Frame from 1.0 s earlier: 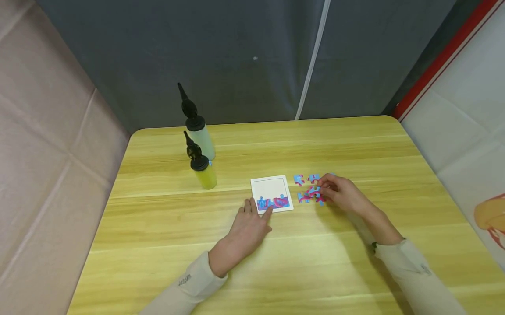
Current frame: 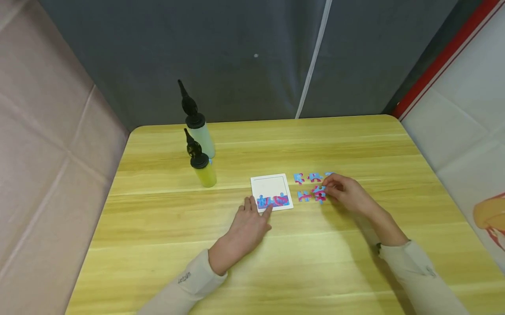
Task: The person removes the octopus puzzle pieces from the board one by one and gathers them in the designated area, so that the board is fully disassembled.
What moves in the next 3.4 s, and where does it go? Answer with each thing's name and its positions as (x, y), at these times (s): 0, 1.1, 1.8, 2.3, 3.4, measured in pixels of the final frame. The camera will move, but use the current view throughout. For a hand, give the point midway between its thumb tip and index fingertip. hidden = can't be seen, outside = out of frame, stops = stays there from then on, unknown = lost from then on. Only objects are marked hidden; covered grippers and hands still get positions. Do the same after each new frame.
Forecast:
blue and pink edge puzzle piece: (319, 190) (328, 191) (334, 193) (335, 194) hidden
right hand: (326, 189) (334, 190) (339, 192) (342, 192) unknown

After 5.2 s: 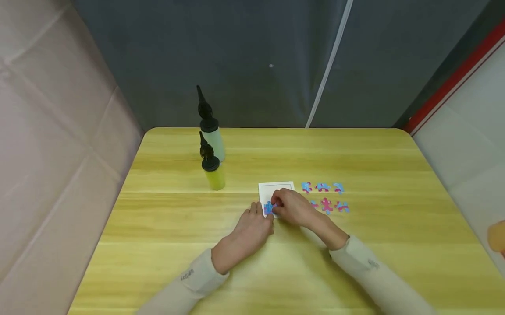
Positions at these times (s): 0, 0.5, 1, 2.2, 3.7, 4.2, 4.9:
mostly blue corner puzzle piece: (269, 208) (268, 208) (270, 208) (269, 196) (286, 203) (290, 205) (296, 209)
right hand: (274, 210) (269, 207) (269, 203) (270, 191) (288, 198) (291, 201) (298, 204)

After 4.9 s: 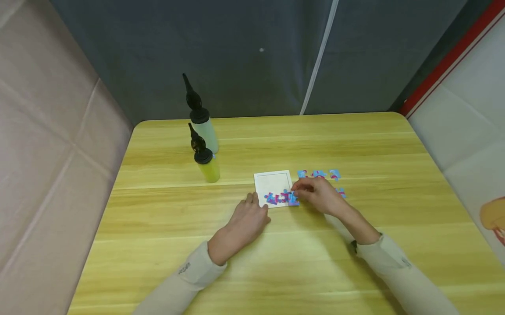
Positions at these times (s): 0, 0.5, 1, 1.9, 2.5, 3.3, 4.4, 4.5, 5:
mostly blue corner puzzle piece: (293, 199) (298, 202) (302, 203) (308, 209) (309, 213) stops
right hand: (294, 194) (299, 196) (303, 198) (309, 204) (310, 207) (294, 199) (277, 202) (277, 201) (277, 194)

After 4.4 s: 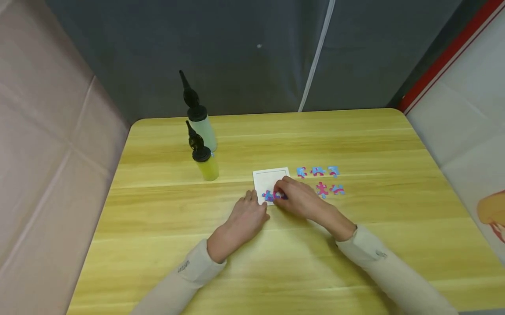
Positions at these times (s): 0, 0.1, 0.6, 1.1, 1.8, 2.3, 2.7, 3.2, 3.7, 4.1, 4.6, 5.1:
blue and magenta edge puzzle piece: (270, 196) (270, 196) (271, 190) (275, 192) (285, 193) (291, 194) (296, 195) (301, 197) (305, 199) (309, 200) (313, 203) (320, 206)
right hand: (276, 199) (276, 199) (276, 192) (280, 194) (289, 195) (295, 195) (300, 196) (304, 198) (308, 199) (313, 200) (319, 203) (325, 206)

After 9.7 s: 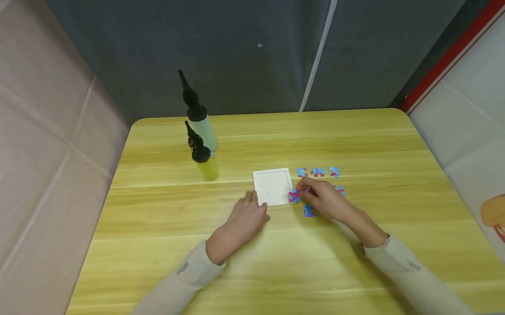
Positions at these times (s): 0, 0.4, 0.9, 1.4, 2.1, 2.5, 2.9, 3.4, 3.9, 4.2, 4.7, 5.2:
magenta and blue corner puzzle piece: (294, 196) (299, 196) (304, 198) (311, 199) (315, 202) (318, 202) (323, 202) (328, 203) (335, 205) (338, 206) (344, 206) hidden
right hand: (299, 195) (303, 196) (310, 197) (317, 197) (321, 199) (325, 200) (330, 199) (336, 201) (341, 202) (344, 203) (350, 203) unknown

